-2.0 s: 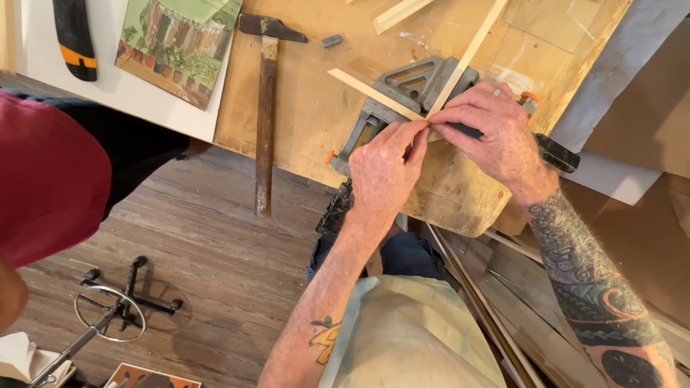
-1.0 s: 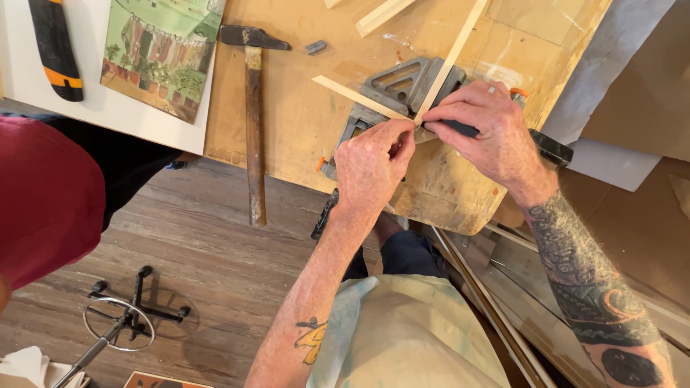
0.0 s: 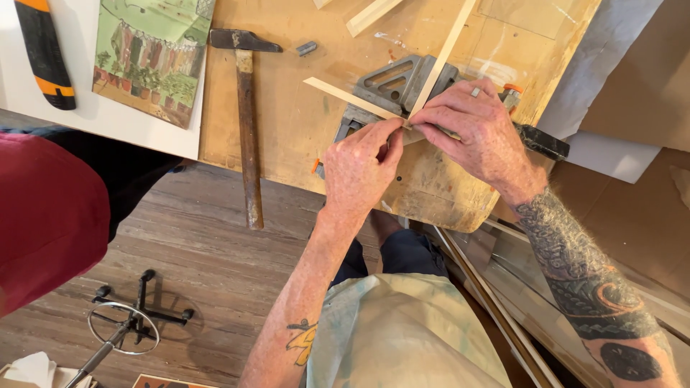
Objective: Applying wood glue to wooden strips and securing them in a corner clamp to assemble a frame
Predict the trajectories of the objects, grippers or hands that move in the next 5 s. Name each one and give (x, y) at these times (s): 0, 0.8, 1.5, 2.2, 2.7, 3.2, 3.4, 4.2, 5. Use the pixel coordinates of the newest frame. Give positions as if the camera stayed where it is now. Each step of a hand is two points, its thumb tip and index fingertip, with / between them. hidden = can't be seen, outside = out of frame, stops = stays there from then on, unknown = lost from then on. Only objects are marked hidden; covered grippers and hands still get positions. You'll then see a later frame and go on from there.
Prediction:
wooden-handled hammer: (247, 115) (247, 115) (247, 115) (244, 115) (274, 124) (523, 49) (513, 28) (536, 74) (438, 186)
left hand: (398, 131)/(403, 127) (402, 131)/(406, 136) (404, 136)/(404, 140) (404, 137)/(397, 146) (405, 142)/(403, 145) (407, 138)/(409, 131) (424, 144)/(415, 128) (411, 137)/(408, 138) (401, 136)/(404, 134)
right hand: (418, 121)/(415, 120) (455, 121)/(450, 112) (441, 154)/(429, 173) (230, 152)/(260, 153) (269, 143)/(276, 151) (476, 54)/(503, 63) (469, 40)/(495, 43) (480, 99)/(488, 100) (435, 251)/(449, 206)

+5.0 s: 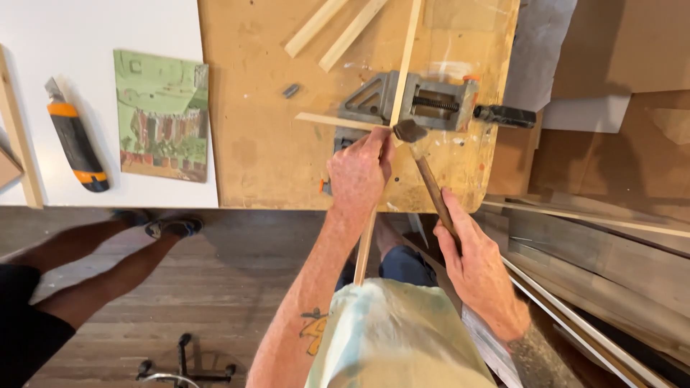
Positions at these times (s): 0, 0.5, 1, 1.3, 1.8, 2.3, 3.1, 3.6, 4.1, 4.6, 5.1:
wooden-handled hammer: (426, 175) (425, 176) (426, 177) (437, 178) (487, 194) (441, 186) (440, 180) (438, 182) (438, 182) (455, 190) (428, 184)
left hand: (384, 142)/(387, 140) (382, 141)/(384, 141) (382, 142)/(384, 141) (382, 140)/(386, 139) (374, 171)/(358, 138) (383, 180)/(376, 149) (381, 177)/(383, 152) (383, 180)/(382, 157) stops
right hand: (440, 232)/(441, 190) (438, 228)/(441, 188) (438, 230)/(442, 190) (448, 235)/(455, 198) (477, 272)/(471, 246) (455, 257)/(458, 239) (457, 251)/(460, 233) (456, 252)/(458, 234) (454, 251)/(459, 231) (460, 258)/(465, 235) (450, 249)/(457, 228)

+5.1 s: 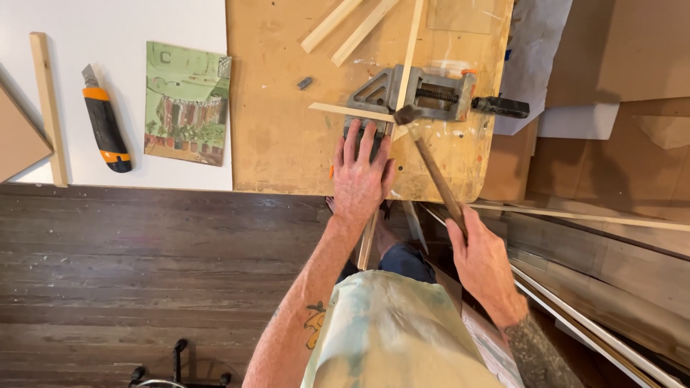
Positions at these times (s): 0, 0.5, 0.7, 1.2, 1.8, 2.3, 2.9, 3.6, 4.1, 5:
wooden-handled hammer: (430, 164) (463, 165) (435, 165) (463, 165) (433, 160) (490, 175) (463, 163) (369, 161) (267, 176) (269, 170)
left hand: (389, 158)/(385, 140) (389, 156)/(386, 138) (389, 156)/(386, 138) (388, 157)/(385, 138) (389, 156)/(386, 137) (389, 156)/(386, 137) (390, 157)/(387, 138) (346, 188)/(348, 164) (286, 207)/(274, 191) (385, 163)/(371, 132)
right hand: (451, 225)/(457, 206) (460, 231)/(467, 212) (454, 226)/(461, 207) (461, 226)/(468, 209) (452, 222)/(458, 206) (471, 228)/(475, 209) (464, 222)/(469, 214) (393, 230)/(389, 195) (367, 268)/(351, 252) (407, 140)/(394, 108)

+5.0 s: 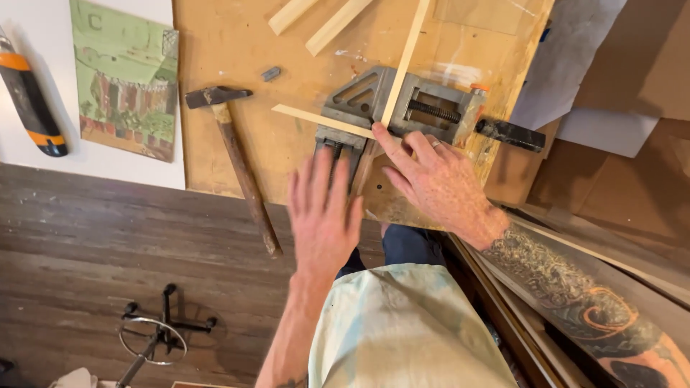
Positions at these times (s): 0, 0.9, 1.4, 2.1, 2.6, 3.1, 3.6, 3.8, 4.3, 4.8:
gray metal corner clamp: (376, 110) (376, 110) (376, 110) (390, 130) (387, 131) (387, 132) (389, 128) stops
short mitered wooden strip: (325, 121) (325, 121) (325, 121) (325, 121) (325, 121) (325, 121) (325, 121) (343, 141) stops
pinkish wooden brace strip: (362, 178) (362, 178) (359, 209) (366, 227) (366, 227) (366, 227) (365, 217) (382, 222) stops
left hand: (358, 189)/(342, 156) (346, 285)/(323, 268) (352, 255)/(342, 273) (344, 238)/(324, 250) (342, 229)/(332, 235) (324, 223)/(332, 254) (353, 275)/(367, 271) (365, 274)/(361, 297) (379, 219)/(364, 183) (376, 220)/(361, 181)
right hand: (387, 166)/(375, 128) (574, 132)/(552, 143) (503, 127)/(503, 159) (503, 138)/(515, 174) (503, 139)/(517, 169) (503, 141)/(515, 170) (427, 244)/(429, 227) (376, 263)/(390, 230) stops

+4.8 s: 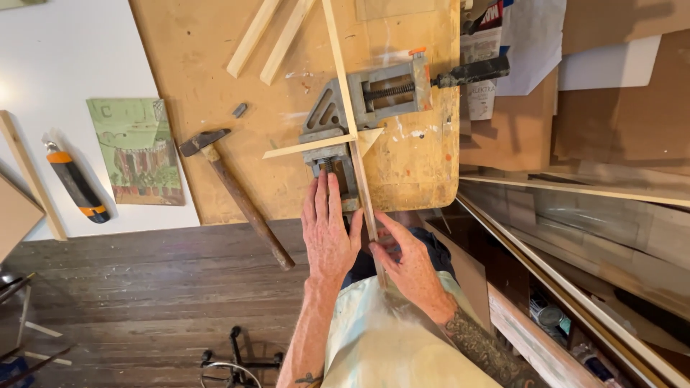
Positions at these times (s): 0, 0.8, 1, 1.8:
gray metal corner clamp: (341, 121) (358, 120) (359, 121) (365, 124)
long mitered wooden strip: (337, 59) (375, 56) (377, 54) (381, 65)
short mitered wooden strip: (308, 147) (324, 139) (325, 138) (329, 144)
left hand: (360, 208)/(332, 175) (328, 248)/(336, 244) (318, 242)/(346, 253) (336, 240)/(347, 252)
right hand: (371, 245)/(375, 211) (479, 93)/(481, 120) (485, 92)/(507, 113) (489, 107)/(497, 132)

